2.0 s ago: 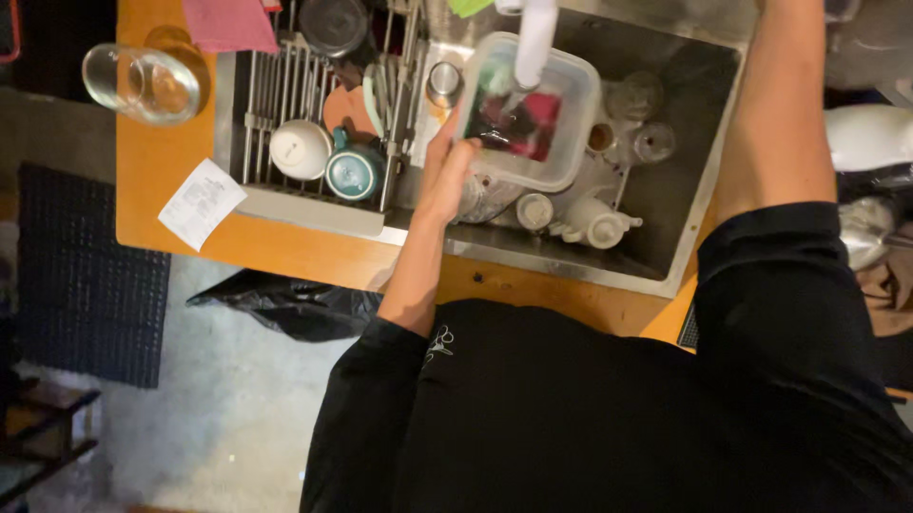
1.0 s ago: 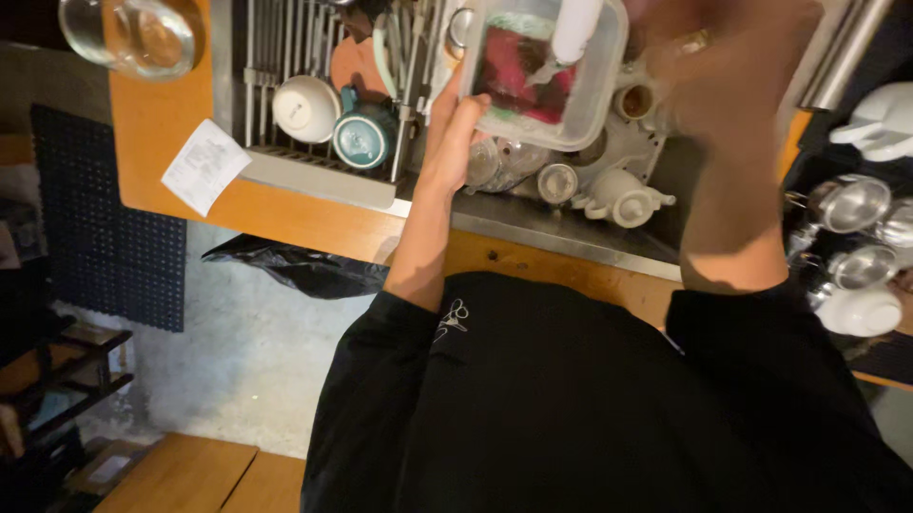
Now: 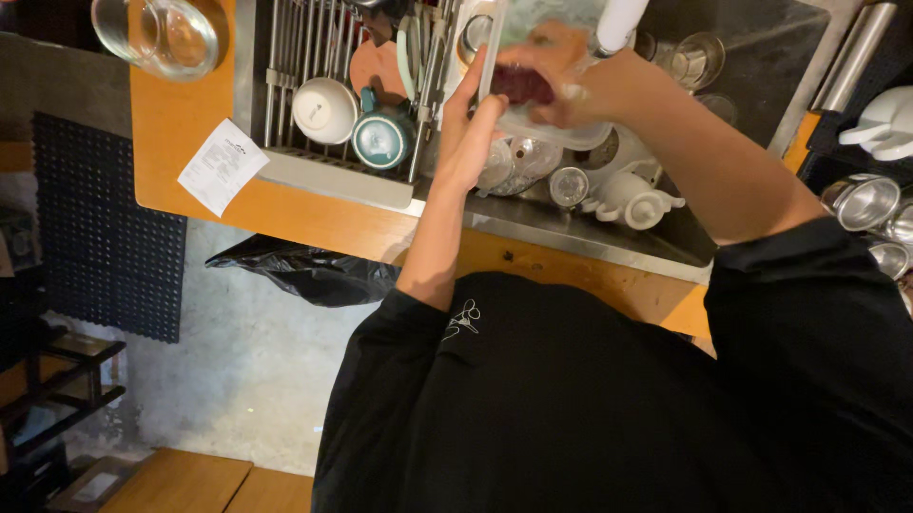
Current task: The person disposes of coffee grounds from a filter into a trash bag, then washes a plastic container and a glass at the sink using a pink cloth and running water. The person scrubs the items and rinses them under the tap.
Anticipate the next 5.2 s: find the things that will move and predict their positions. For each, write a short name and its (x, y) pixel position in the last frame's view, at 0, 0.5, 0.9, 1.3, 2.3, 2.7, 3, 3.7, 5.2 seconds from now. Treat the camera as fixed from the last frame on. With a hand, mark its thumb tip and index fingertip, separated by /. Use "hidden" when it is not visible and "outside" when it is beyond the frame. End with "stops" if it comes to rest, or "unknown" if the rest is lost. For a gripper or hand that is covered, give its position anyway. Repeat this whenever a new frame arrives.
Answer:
translucent plastic container: (553, 74) (563, 76) (561, 78) (560, 74) (554, 77) (557, 109) (546, 120) (420, 207) (296, 248)
pink sponge cloth: (522, 86) (524, 90) (520, 89) (525, 71) (525, 68) (534, 77) (627, 142) (637, 252) (528, 183)
left hand: (499, 99)/(489, 42) (508, 106)/(492, 51) (505, 107)/(491, 52) (507, 108)/(494, 55) (502, 112)/(494, 53) (509, 136)/(495, 66) (500, 170)/(485, 117) (364, 280)/(377, 271) (105, 427)/(91, 403)
right hand: (536, 104)/(499, 54) (540, 91)/(535, 80) (550, 107)/(525, 73) (541, 91)/(540, 75) (548, 89)/(522, 71) (534, 108)/(537, 73) (633, 123)/(630, 86) (657, 228)/(639, 206) (557, 138)/(546, 151)

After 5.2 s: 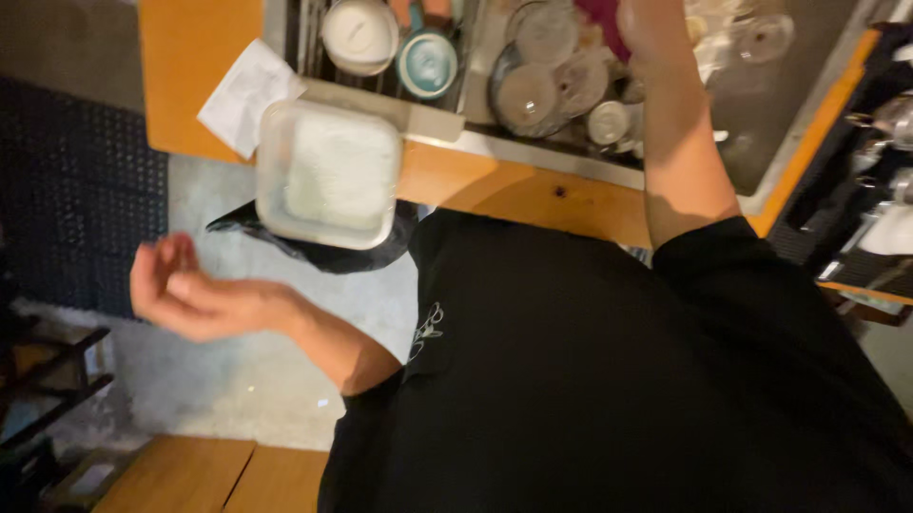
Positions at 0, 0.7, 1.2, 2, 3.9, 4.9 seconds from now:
pink sponge cloth: (602, 20) outside outside (705, 39) stops
black trash bag: (335, 251) (335, 251) (335, 251) (335, 251) (335, 251) (370, 273)
clear plastic cup with lid: (528, 94) (522, 42) (533, 73) (547, 25) (412, 189) hidden
clear plastic cup with dark residue: (579, 83) (579, 83) (579, 83) (579, 83) (452, 225) (449, 269)
left hand: (165, 277)/(141, 252) (590, 41)/outside (588, 69)/outside (623, 14)/outside (379, 228)/(350, 222) (463, 321)/(454, 314)
right hand: outside outside outside (681, 16)/outside (424, 261)/(424, 222) (438, 294)/(412, 267)

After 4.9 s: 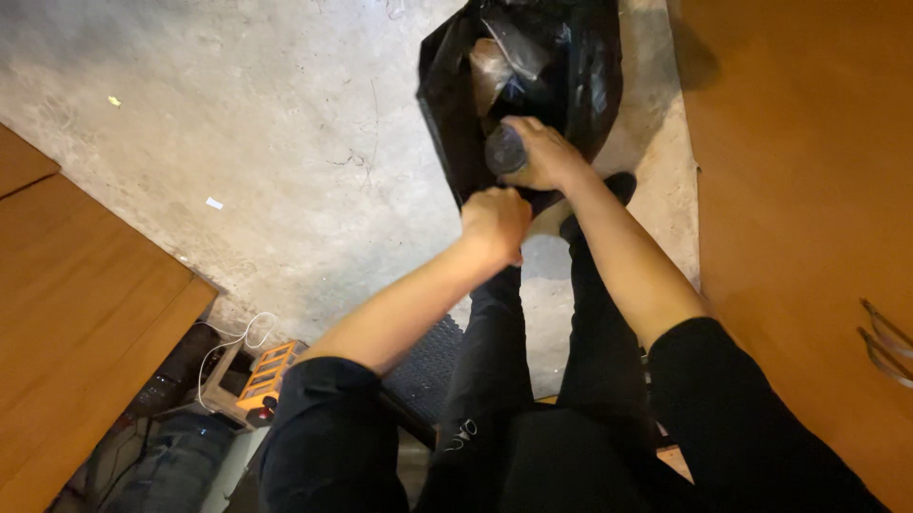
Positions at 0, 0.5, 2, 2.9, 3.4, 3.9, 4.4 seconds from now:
black trash bag: (525, 86) (524, 91) (594, 127) (563, 98) (582, 124) (537, 85) (529, 68)
left hand: (515, 245)/(505, 224) (529, 233)/(483, 164) (405, 98)/(400, 98) (396, 104)/(402, 44) (428, 74)/(462, 2) (422, 87)/(417, 21) (422, 93)/(420, 20)
right hand: (500, 180)/(499, 112) (601, 73)/(610, 42) (687, 138)/(717, 77) (889, 163)/outside (860, 284)/(912, 276) (713, 303)/(839, 294) (508, 113)/(538, 93)

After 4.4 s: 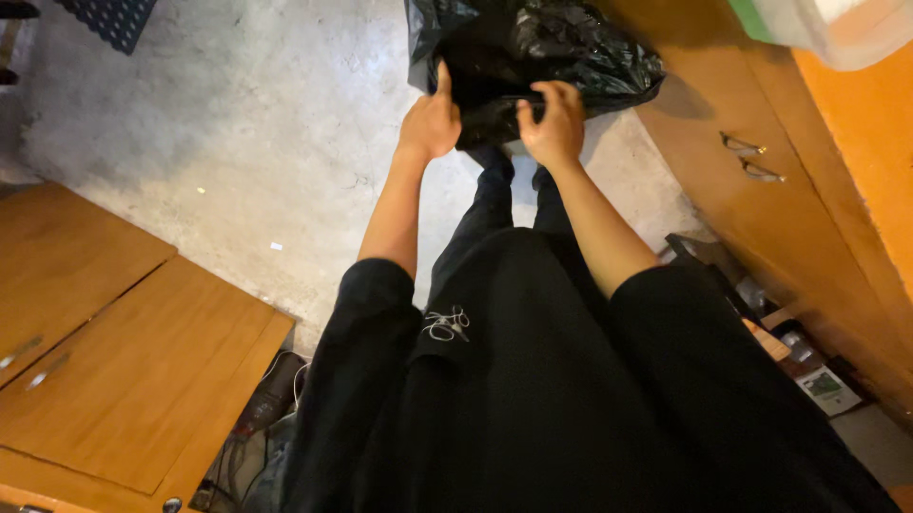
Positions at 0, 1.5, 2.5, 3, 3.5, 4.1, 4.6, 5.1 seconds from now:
translucent plastic container: (827, 26) (827, 26) (827, 26) outside outside outside outside outside
black trash bag: (525, 64) (504, 53) (441, 70) stops
left hand: (453, 111)/(440, 61) outside (544, 1)/outside outside outside outside outside outside
right hand: (524, 107)/(544, 84) (588, 116)/(592, 103) (738, 126)/(719, 116) outside (908, 62)/outside outside outside outside

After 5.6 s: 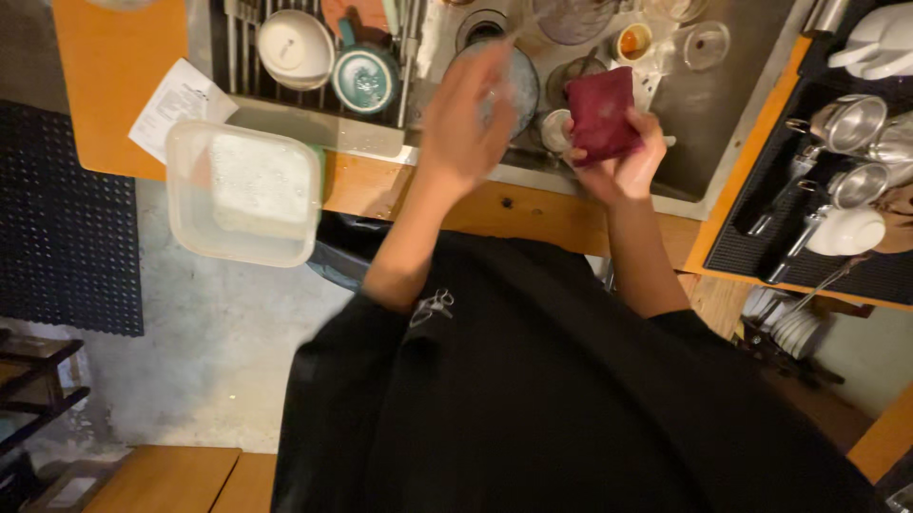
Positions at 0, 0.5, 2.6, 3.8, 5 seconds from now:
pink sponge cloth: (602, 114) (659, 69) outside (614, 2) outside
clear ribbed coffee dripper: (573, 17) outside outside outside outside
left hand: (499, 105)/(489, 52) outside unknown
right hand: (636, 109)/(599, 88) (702, 69)/(652, 51) outside outside outside

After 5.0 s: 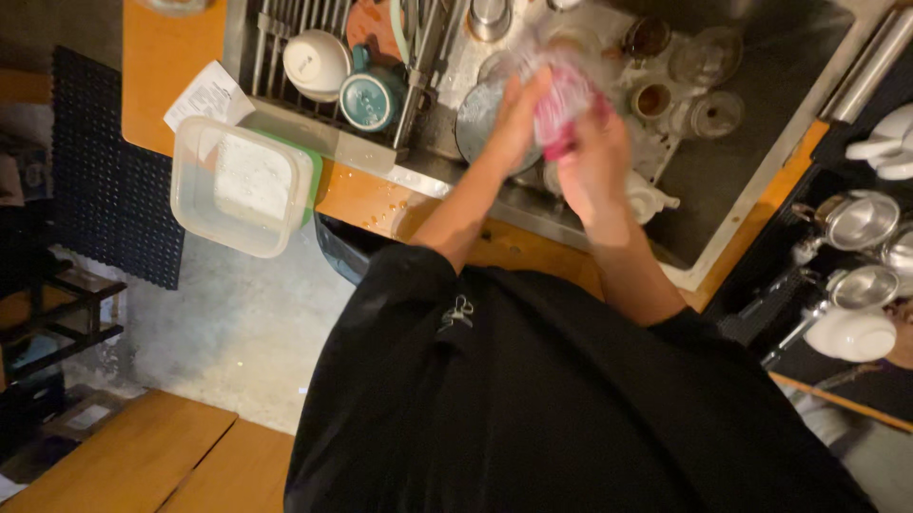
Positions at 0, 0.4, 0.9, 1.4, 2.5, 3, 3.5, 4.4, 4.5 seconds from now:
pink sponge cloth: (571, 114) (584, 134) (541, 152) (638, 106) (649, 135) (673, 93) (692, 51) (714, 59) (651, 61)
clear ribbed coffee dripper: (556, 86) (542, 77) (542, 77) (511, 103) (521, 74) stops
ribbed glass coffee server: (575, 49) (575, 49) (575, 49) (575, 49) (575, 19) outside (635, 2) (617, 36) (608, 42)
left hand: (543, 69)/(551, 59) (543, 85)/(538, 46) (534, 74)/(539, 75) (508, 78)/(493, 98) (564, 65)/outside outside (622, 37)/outside (595, 107)/outside (589, 112)/outside
right hand: (575, 113)/(564, 99) (610, 123)/(576, 92) (548, 143)/(541, 125) (665, 119)/(665, 101) (680, 145)/(672, 120) (710, 102)/(700, 78) (702, 45)/(715, 22) (699, 89)/(718, 63) (656, 106)/(649, 79)

